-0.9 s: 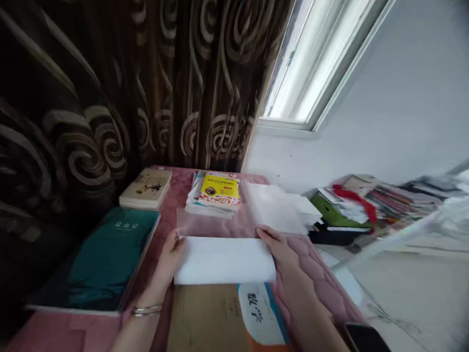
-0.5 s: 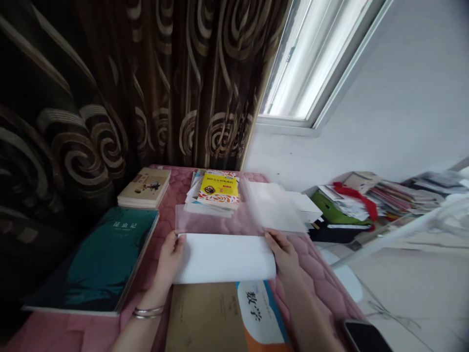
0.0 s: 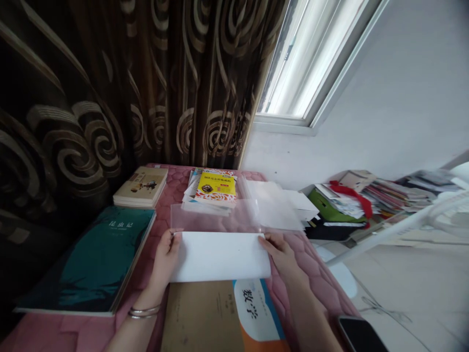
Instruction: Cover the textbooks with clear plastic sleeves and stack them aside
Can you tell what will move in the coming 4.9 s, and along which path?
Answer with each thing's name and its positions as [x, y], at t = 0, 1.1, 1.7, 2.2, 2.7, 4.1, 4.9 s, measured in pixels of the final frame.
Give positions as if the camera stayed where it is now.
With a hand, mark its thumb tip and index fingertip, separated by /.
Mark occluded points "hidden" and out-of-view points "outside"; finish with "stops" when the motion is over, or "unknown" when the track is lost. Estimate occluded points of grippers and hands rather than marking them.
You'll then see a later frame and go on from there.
brown, blue and orange math textbook: [222, 300] [221, 300] [222, 300] [223, 300] [207, 303] [206, 305] [222, 301]
left hand: [181, 235]/[180, 233] [183, 237]/[181, 233] [184, 236]/[182, 237] [184, 236]/[182, 239] [185, 237]/[183, 241] [186, 238]/[185, 242] [183, 237]/[181, 240]

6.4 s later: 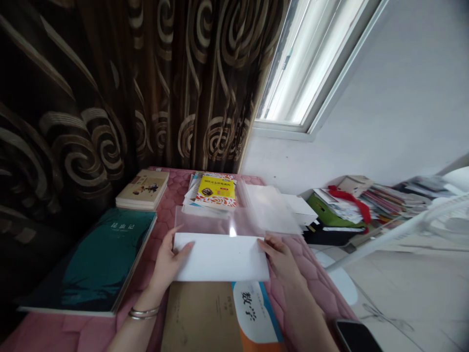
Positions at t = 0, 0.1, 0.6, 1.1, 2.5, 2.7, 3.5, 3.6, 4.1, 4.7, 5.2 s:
brown, blue and orange math textbook: [221, 301] [221, 301] [221, 302] [221, 301] [220, 297] [220, 296] [221, 294] stops
left hand: [188, 242]/[182, 227] [189, 241]/[182, 229] [189, 241]/[186, 239] [188, 239]/[185, 240] [183, 236]/[185, 237] [183, 236]/[184, 239] [183, 237]/[181, 244] stops

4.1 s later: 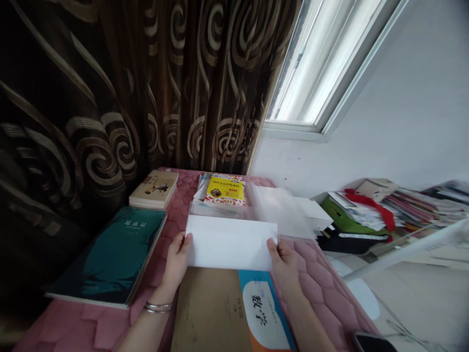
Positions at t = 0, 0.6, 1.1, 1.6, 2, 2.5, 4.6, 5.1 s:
clear plastic book sleeve: [232, 222] [232, 222] [233, 224] [232, 226] [231, 229] [231, 229] [230, 233] [230, 234]
right hand: [267, 241]/[270, 253] [267, 242]/[269, 252] [267, 242]/[267, 250] [267, 245]/[263, 244] [267, 245]/[264, 244] [268, 245]/[264, 244] [268, 245]/[266, 248] unknown

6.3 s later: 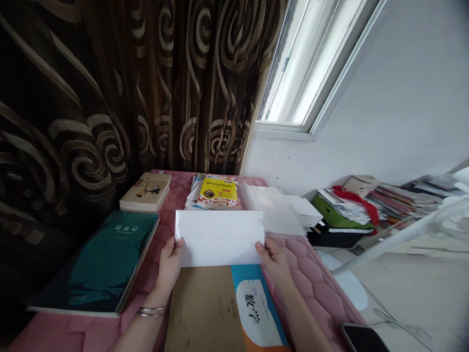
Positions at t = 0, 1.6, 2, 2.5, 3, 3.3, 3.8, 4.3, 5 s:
brown, blue and orange math textbook: [223, 290] [223, 293] [224, 293] [222, 289] [221, 294] [217, 302] [215, 298] stops
clear plastic book sleeve: [221, 236] [219, 237] [217, 240] [216, 242] [215, 248] [214, 251] [219, 249] stops
left hand: [186, 238]/[183, 246] [188, 241]/[187, 239] [188, 247]/[182, 234] [244, 335]/[243, 315] outside/[232, 338] outside [212, 269]/[212, 246] [215, 258]/[214, 240] [216, 247]/[213, 231]
right hand: [257, 243]/[260, 252] [254, 237]/[258, 250] [250, 234]/[252, 244] [249, 235]/[250, 237] unknown

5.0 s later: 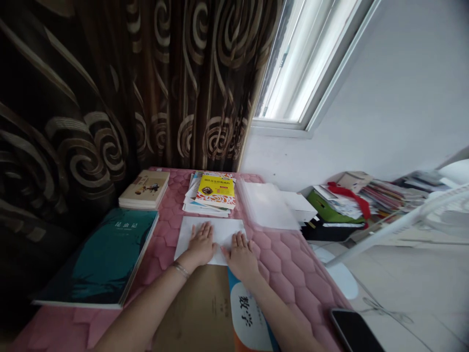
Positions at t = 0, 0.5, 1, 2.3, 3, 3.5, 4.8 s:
left hand: [214, 242]/[211, 227] [203, 235]/[202, 220] [204, 234]/[201, 219] [187, 250]/[188, 239] [187, 250]/[188, 241] [187, 249]/[187, 238] [248, 253]/[243, 233]
right hand: [223, 247]/[234, 235] [202, 234]/[210, 223] [225, 230]/[236, 221] [179, 222]/[190, 220] [186, 222]/[191, 222] [239, 248]/[236, 238] [235, 236]/[240, 228]

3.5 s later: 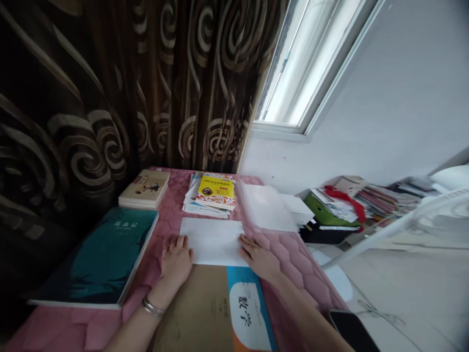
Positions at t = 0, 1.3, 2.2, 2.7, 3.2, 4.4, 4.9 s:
left hand: [187, 249]/[187, 238] [248, 255]/[243, 235] [248, 256]/[245, 234] [214, 232]/[213, 219] [194, 231]/[195, 220] [184, 253]/[186, 242] [184, 254]/[185, 242]
right hand: [239, 249]/[236, 240] [236, 238]/[240, 229] [229, 232]/[237, 225] [235, 238]/[240, 233] [196, 228]/[203, 218] [219, 231]/[229, 224] [183, 220]/[193, 222]

